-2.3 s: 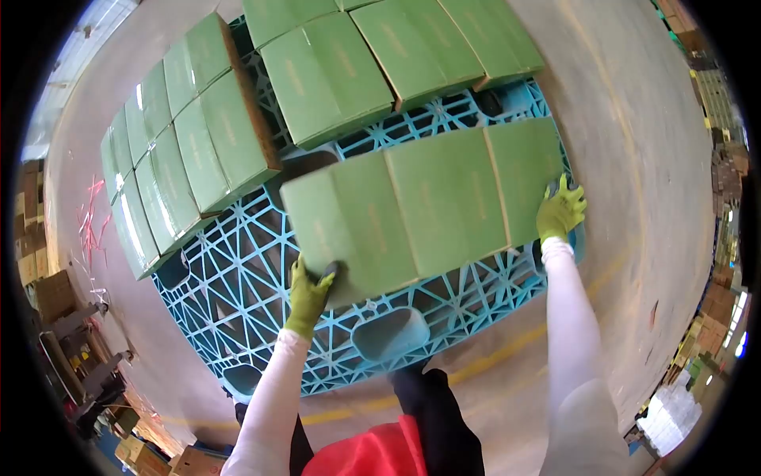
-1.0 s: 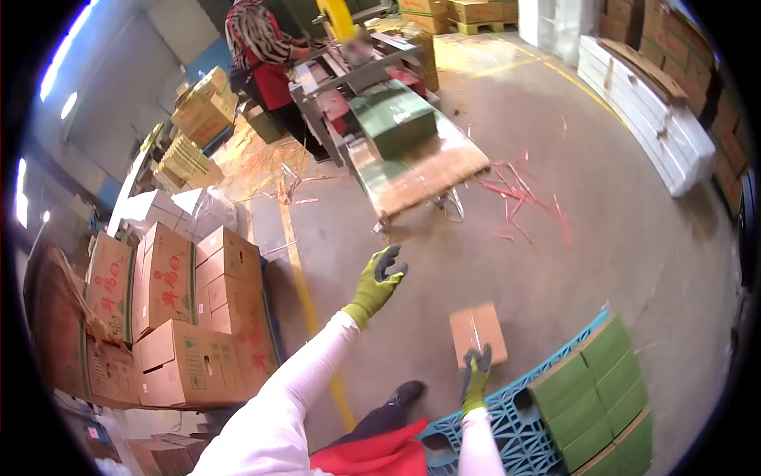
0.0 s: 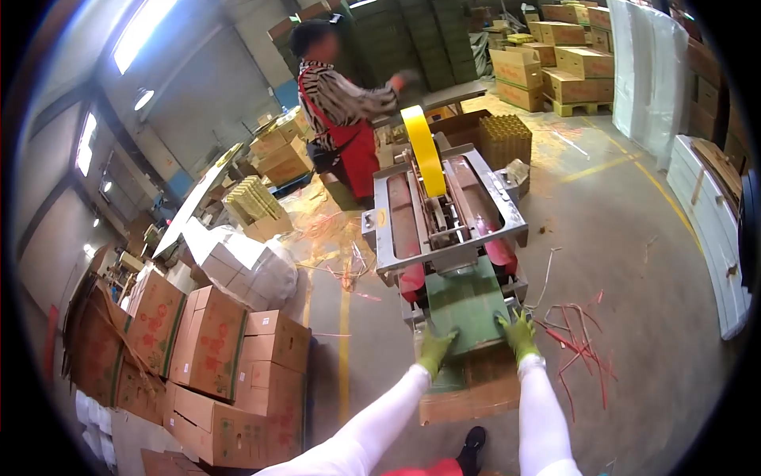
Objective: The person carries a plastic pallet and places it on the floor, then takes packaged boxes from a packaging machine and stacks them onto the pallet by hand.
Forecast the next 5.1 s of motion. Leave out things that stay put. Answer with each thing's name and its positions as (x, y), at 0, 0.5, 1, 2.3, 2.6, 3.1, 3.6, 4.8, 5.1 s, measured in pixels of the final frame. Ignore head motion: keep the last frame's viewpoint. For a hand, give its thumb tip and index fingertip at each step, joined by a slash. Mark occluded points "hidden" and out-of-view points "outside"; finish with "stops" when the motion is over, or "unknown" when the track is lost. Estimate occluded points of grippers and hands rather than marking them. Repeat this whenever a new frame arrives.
green carton: (466, 307) (551, 363) (552, 359) (533, 369) (527, 390) (516, 425) outside hidden hidden
green carton: hidden hidden hidden (452, 376) (444, 389) (419, 381) outside outside outside
left hand: (453, 332)/(438, 321) (509, 387)/(508, 355) (407, 359)/(407, 348) (422, 402)/(421, 374) (418, 406)/(422, 393) (386, 377)/(393, 379) (420, 460)/(423, 453) outside outside
right hand: (498, 320)/(520, 308) (552, 403)/(575, 393) (557, 390)/(578, 382) (555, 386)/(573, 362) (544, 412)/(565, 387) (509, 450)/(547, 430) outside outside outside

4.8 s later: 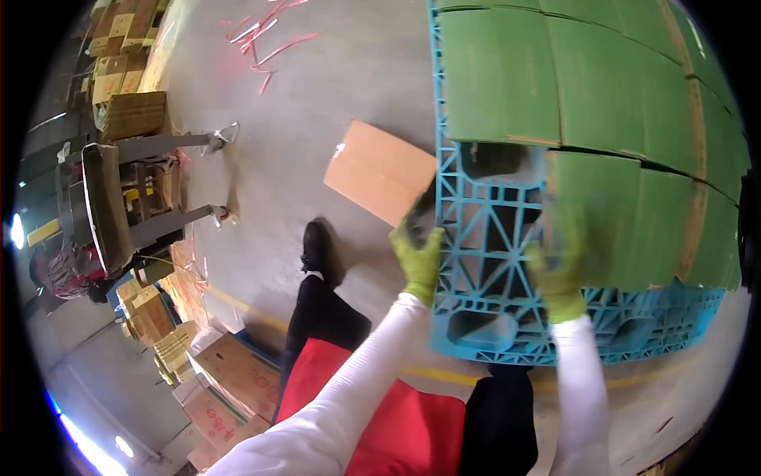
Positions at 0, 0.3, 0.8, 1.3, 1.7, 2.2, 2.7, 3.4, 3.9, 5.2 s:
green carton with brown sides: (380, 173) (361, 174) (456, 241) (505, 205) hidden hidden hidden hidden hidden (499, 210)
green carton: hidden hidden hidden hidden (61, 226) (50, 210) (55, 190) (57, 192) (61, 158) (97, 337)
green carton: hidden hidden hidden hidden hidden (58, 231) (80, 237) (68, 288) (81, 276) (54, 317)
green carton: hidden hidden hidden hidden hidden hidden hidden hidden (80, 212) (86, 322)
left hand: (439, 230)/(412, 218) (339, 190)/(364, 194) (388, 221)/(423, 221) (393, 267)/(387, 236) (75, 281)/(79, 275) (58, 264)/(62, 252) (84, 264)/(98, 261) (79, 311)/(93, 307) (95, 303)/(103, 299) (107, 289)/(119, 283)
right hand: (533, 231)/(559, 195) (378, 175)/(391, 152) (392, 317)/(450, 253) (437, 257)/(462, 221) (54, 166)/(49, 139) (62, 200)/(66, 155) (47, 178)/(59, 147) (48, 175)/(60, 144) (55, 144)/(67, 121) unknown

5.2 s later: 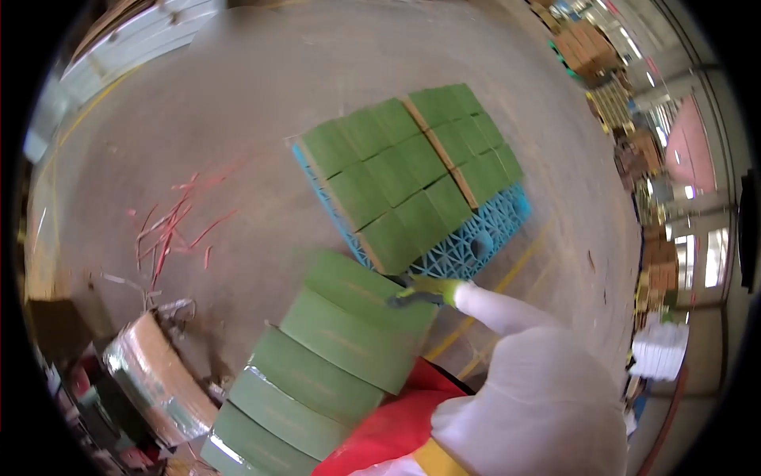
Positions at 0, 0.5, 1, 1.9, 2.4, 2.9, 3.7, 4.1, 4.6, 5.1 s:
green carton: (360, 319) (570, 247) (590, 215) (530, 186) (527, 191) hidden hidden hidden hidden hidden
green carton: (252, 450) (480, 301) (521, 247) (481, 231) (489, 225) (497, 219) stops
green carton: (303, 393) (507, 281) (549, 237) (504, 212) (512, 206) stops
green carton: hidden hidden hidden hidden hidden (132, 382) (132, 382) (184, 344) (92, 328) (193, 371)
green carton: hidden hidden hidden hidden hidden hidden hidden (119, 420) (137, 407) (226, 460)
left hand: (241, 430)/(244, 421) (441, 340)/(435, 338) (514, 262)/(509, 262) (485, 241)/(474, 237) (495, 218)/(476, 215) (500, 342)/(491, 351) (222, 457)/(216, 451) (193, 402)/(174, 410) (156, 431)/(160, 434) outside/(249, 468)
right hand: (392, 306)/(382, 283) (570, 259)/(562, 249) (584, 229)/(578, 227) (524, 189)/(523, 186) (516, 173)/(518, 164) (490, 279)/(485, 266) (135, 364)/(116, 329) (180, 356)/(158, 321) (75, 333)/(72, 310) (170, 364)/(157, 330)

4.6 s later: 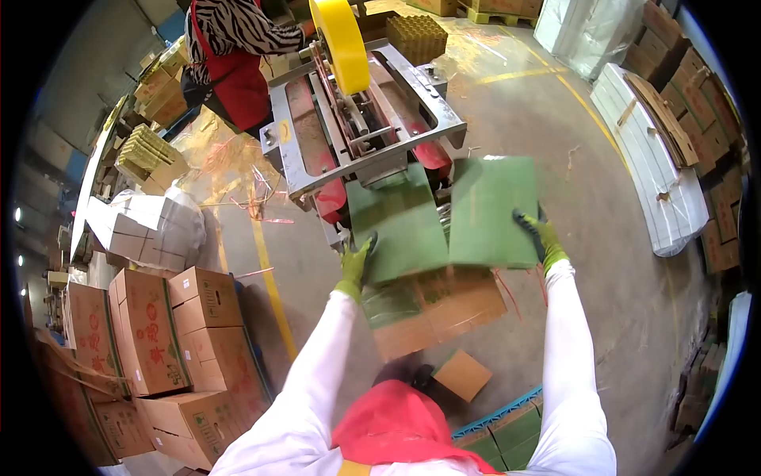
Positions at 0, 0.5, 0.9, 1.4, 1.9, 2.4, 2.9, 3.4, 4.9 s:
green carton: (493, 212) (469, 367) (526, 204) (507, 268) (491, 363) outside outside outside hidden
green carton: (396, 226) (366, 366) (311, 284) (334, 331) (350, 332) outside (419, 459) (423, 470) (423, 470)
green carton: hidden hidden (396, 202) (421, 291) (408, 340) outside outside stops
left hand: (372, 249)/(357, 238) (337, 385)/(337, 366) (297, 313)/(300, 304) (303, 363)/(305, 347) (327, 322)/(333, 322) (382, 467)/(379, 465) (402, 460)/(406, 451) (412, 465)/(418, 446) (371, 252)/(365, 242)
right hand: (519, 220)/(526, 204) (499, 372)/(513, 345) (549, 214)/(556, 209) (537, 268)/(542, 249) (517, 386)/(527, 363) outside outside outside (522, 255)/(536, 234)

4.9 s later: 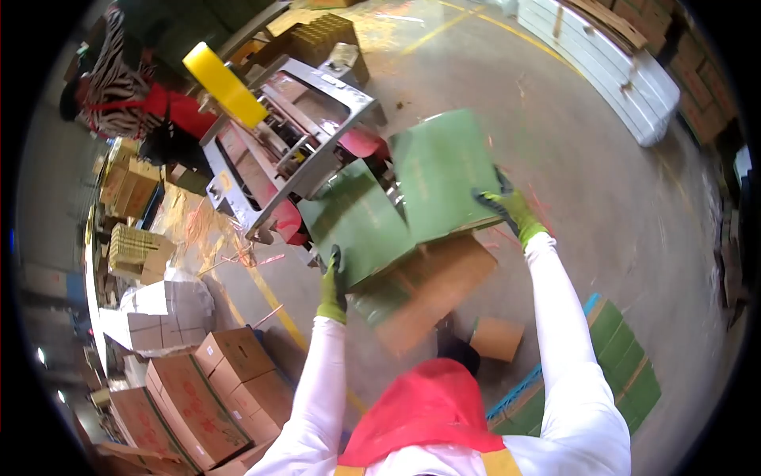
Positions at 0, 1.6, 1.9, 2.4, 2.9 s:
green carton: (446, 173) outside outside outside outside
green carton: (354, 220) outside outside (591, 475) (593, 475)
left hand: (337, 258)/(332, 250) outside outside (596, 466)/(601, 458) outside
right hand: (481, 202)/(493, 175) outside outside outside outside

